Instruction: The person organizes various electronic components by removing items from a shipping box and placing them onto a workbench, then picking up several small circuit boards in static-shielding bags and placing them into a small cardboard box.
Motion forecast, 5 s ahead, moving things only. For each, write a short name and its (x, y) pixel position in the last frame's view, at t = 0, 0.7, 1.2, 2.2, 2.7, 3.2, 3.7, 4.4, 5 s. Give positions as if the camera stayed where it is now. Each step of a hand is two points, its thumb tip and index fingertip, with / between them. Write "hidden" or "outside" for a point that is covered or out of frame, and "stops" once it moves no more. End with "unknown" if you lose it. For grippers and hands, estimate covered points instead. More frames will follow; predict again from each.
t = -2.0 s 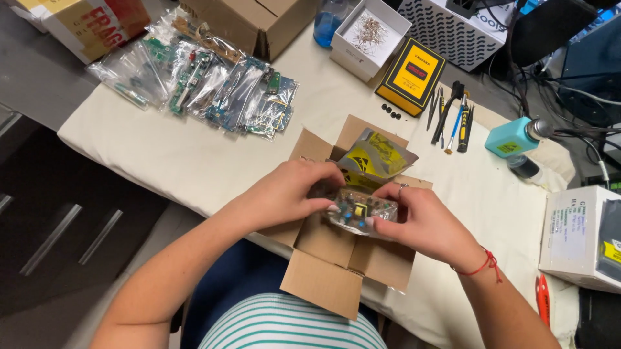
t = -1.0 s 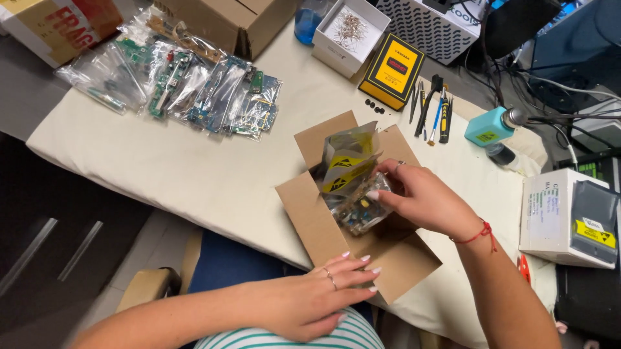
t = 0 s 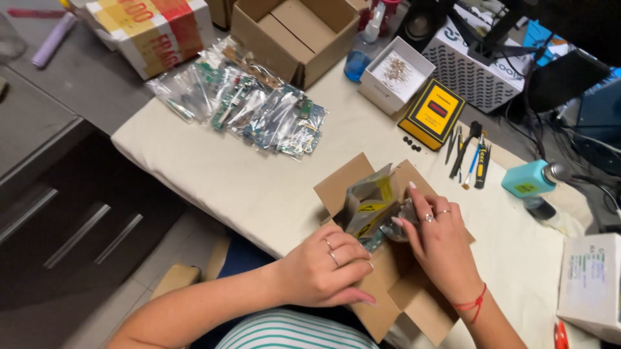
bagged power board with yellow transformer: (402, 221) (422, 228) (428, 247) (430, 258) (430, 258) (430, 258) hidden hidden hidden
bagged narrow dark circuit board: (275, 118) (275, 118) (282, 111) (285, 105) (415, 169) (469, 217) (448, 263) (421, 255) (425, 256)
left hand: (376, 303)/(366, 268) (277, 129)/(261, 109) (278, 124)/(259, 108) (282, 104)/(269, 102) (386, 179)/(381, 168) (444, 219)/(434, 205) (436, 262)/(433, 245) (302, 148)/(298, 145) (294, 132)/(273, 111)
right hand: (400, 222)/(411, 187) (428, 225)/(437, 208) (435, 243)/(442, 227) (458, 253)/(480, 227) (454, 189)/(493, 144) (481, 224)/(476, 212) (479, 255)/(475, 240) (440, 244)/(439, 233) (552, 260)/(569, 223)

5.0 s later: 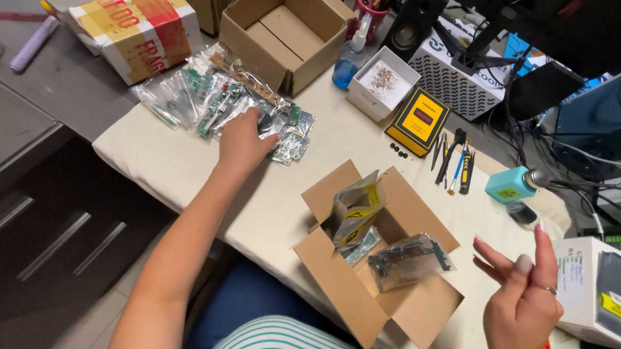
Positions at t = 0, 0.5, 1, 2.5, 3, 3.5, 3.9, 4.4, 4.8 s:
bagged narrow black circuit board: (267, 123) (273, 136) (278, 144) (417, 269) (445, 260) stops
bagged green circuit board: (294, 132) (294, 132) (294, 132) (294, 132) (294, 132) (287, 127) (315, 130) (406, 168) (442, 238)
left hand: (280, 137)/(260, 116) (276, 136)/(260, 135) (284, 142)/(276, 139) (295, 203)/(286, 200) (259, 135)/(255, 133) (289, 153)/(265, 124) (309, 138)/(297, 120) (355, 183)/(359, 170) (371, 209)/(372, 202)
right hand: (527, 260)/(542, 224) (485, 267)/(484, 237) (427, 204)/(414, 186) (415, 262)/(419, 252) (452, 262)/(476, 250) (474, 268)/(487, 266) (476, 261)/(478, 255) (437, 188)/(465, 149) (488, 253)/(498, 244)

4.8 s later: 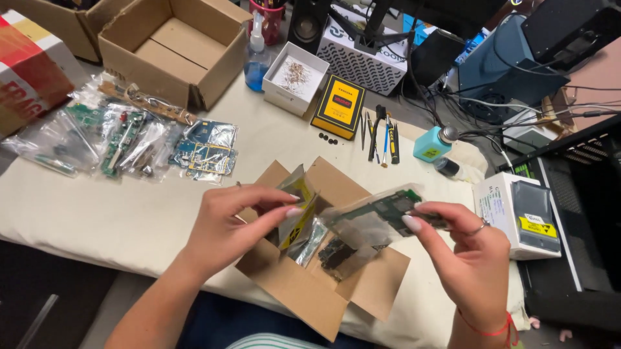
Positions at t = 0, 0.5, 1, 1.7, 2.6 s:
bagged green circuit board: (375, 219) (354, 250) (350, 252) (360, 260) (354, 254)
left hand: (295, 213)/(295, 205) (238, 162)/(238, 166) (338, 269)/(345, 240) (342, 258)/(348, 242) (241, 189)/(238, 149)
right hand: (412, 222)/(418, 212) (364, 259)/(363, 250) (373, 270)/(371, 262) (372, 261)/(371, 259) (408, 252)/(412, 255)

